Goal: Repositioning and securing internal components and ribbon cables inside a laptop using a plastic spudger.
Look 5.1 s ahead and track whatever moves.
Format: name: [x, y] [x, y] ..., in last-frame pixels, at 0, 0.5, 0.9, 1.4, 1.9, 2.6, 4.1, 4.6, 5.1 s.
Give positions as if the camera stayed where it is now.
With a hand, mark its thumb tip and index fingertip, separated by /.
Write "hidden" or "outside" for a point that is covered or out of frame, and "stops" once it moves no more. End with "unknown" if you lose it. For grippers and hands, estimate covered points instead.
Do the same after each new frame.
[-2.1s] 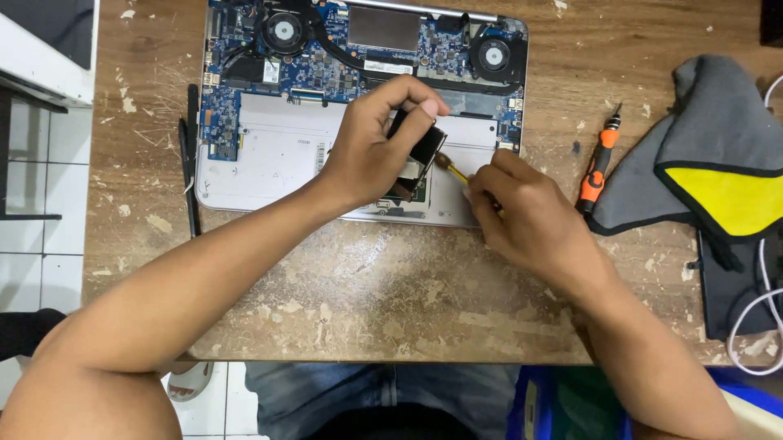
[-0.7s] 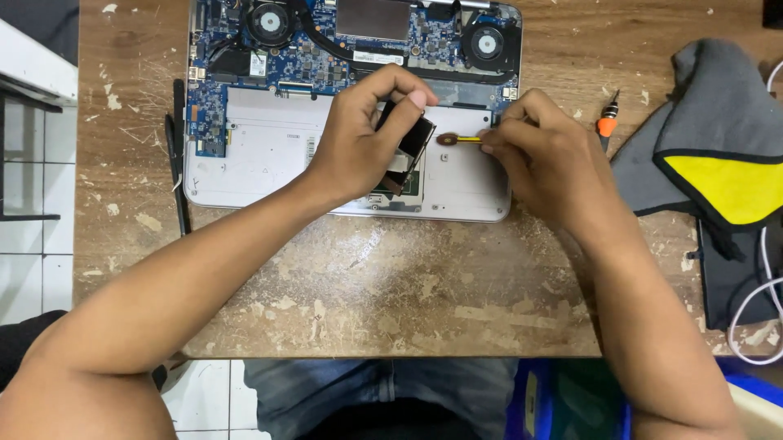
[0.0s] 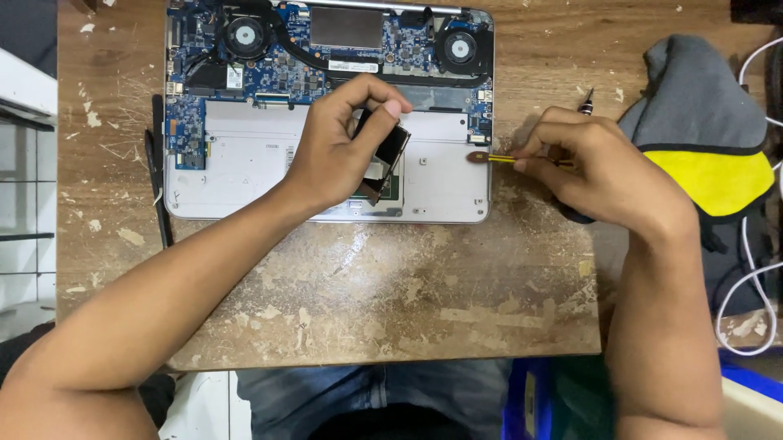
yellow toothbrush: [507, 159] [488, 150] [467, 149] [497, 142] [469, 142] [453, 137] [450, 191] [484, 217] [454, 208]
left hand: [397, 104]/[409, 112] [400, 106]/[409, 110] [402, 107]/[411, 111] [403, 107]/[412, 111] [401, 109]/[412, 114] [403, 107]/[411, 113] [409, 112]/[414, 117] stops
right hand: [521, 166]/[519, 167] [499, 159]/[512, 163] [478, 154]/[485, 156] [510, 144]/[517, 150] [484, 149]/[478, 150] [467, 142]/[464, 146] [463, 193]/[464, 193] [506, 226]/[502, 232] [468, 217]/[471, 220]

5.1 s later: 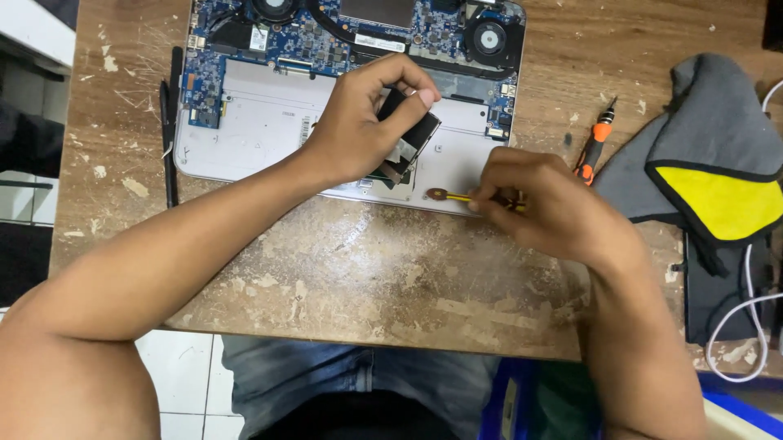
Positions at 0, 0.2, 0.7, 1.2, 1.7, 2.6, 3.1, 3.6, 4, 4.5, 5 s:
yellow toothbrush: [464, 198] [459, 195] [463, 198] [452, 185] [432, 217] [452, 196] [472, 182] [446, 194] [458, 193] [458, 192] [501, 201]
right hand: [476, 209]/[479, 212] [473, 200]/[477, 205] [476, 207]/[475, 212] [467, 193]/[472, 201] [442, 232]/[453, 234] [466, 199]/[462, 199] [484, 184]/[486, 185] [460, 194]/[456, 195] [471, 197]/[463, 196] [467, 193]/[467, 193] [513, 205]/[507, 206]

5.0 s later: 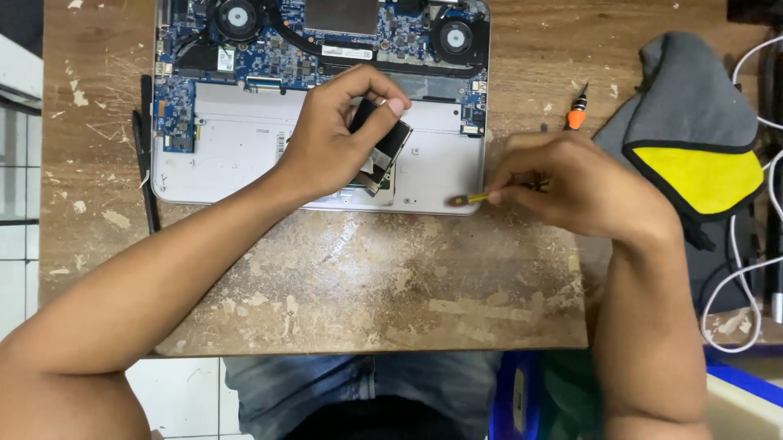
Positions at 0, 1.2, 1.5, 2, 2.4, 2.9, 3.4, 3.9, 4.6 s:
yellow toothbrush: [482, 198] [494, 199] [493, 208] [483, 184] [458, 199] [465, 167] [458, 148] [450, 167] [441, 163]
right hand: [494, 201]/[488, 202] [507, 209]/[509, 218] [506, 216]/[505, 223] [497, 189]/[493, 192] [469, 201]/[468, 205] [476, 174]/[477, 170] [466, 157]/[468, 153] [462, 175]/[463, 182] [452, 173]/[456, 177]

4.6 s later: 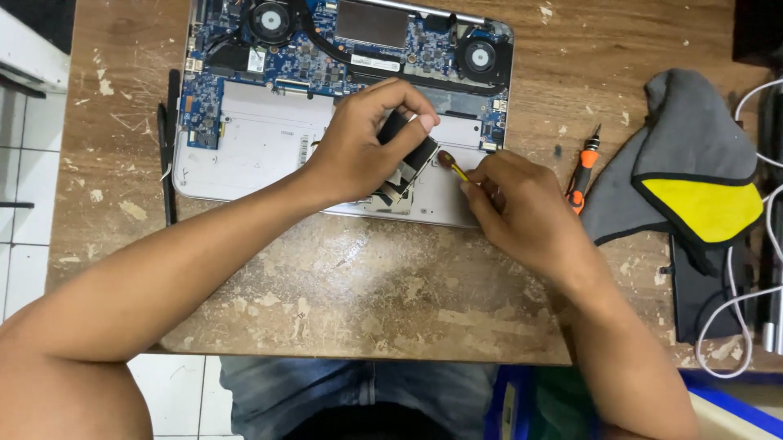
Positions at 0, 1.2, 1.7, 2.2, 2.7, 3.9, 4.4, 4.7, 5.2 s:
yellow toothbrush: [462, 176] [472, 160] [481, 167] [517, 167] [508, 188] [514, 201] [475, 197] [472, 173] [476, 195]
right hand: [472, 186]/[475, 191] [485, 175]/[482, 170] [498, 182]/[497, 181] [522, 176]/[529, 186] [517, 203]/[524, 199] [527, 206]/[522, 210] [485, 202]/[487, 200] [482, 179]/[479, 174] [488, 206]/[483, 200]

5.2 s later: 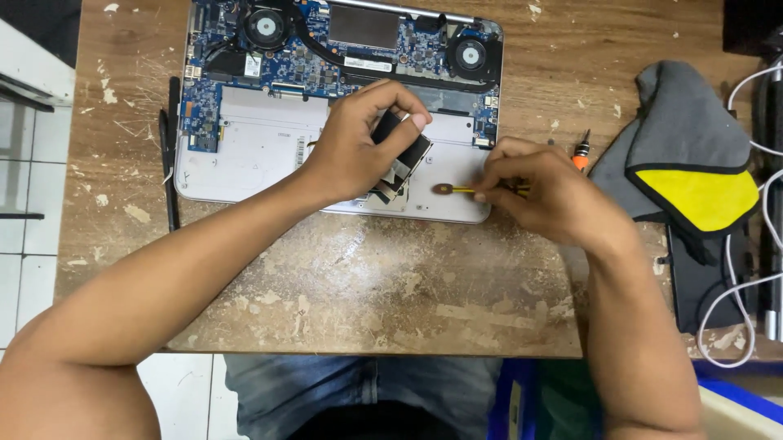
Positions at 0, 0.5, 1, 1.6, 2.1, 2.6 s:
yellow toothbrush: [469, 191] [455, 154] [460, 194] [469, 180] [471, 165] [507, 197]
right hand: [481, 201]/[476, 196] [465, 159]/[462, 156] [469, 204]/[466, 203] [478, 188]/[477, 189] [481, 171]/[477, 177] [517, 206]/[520, 211]

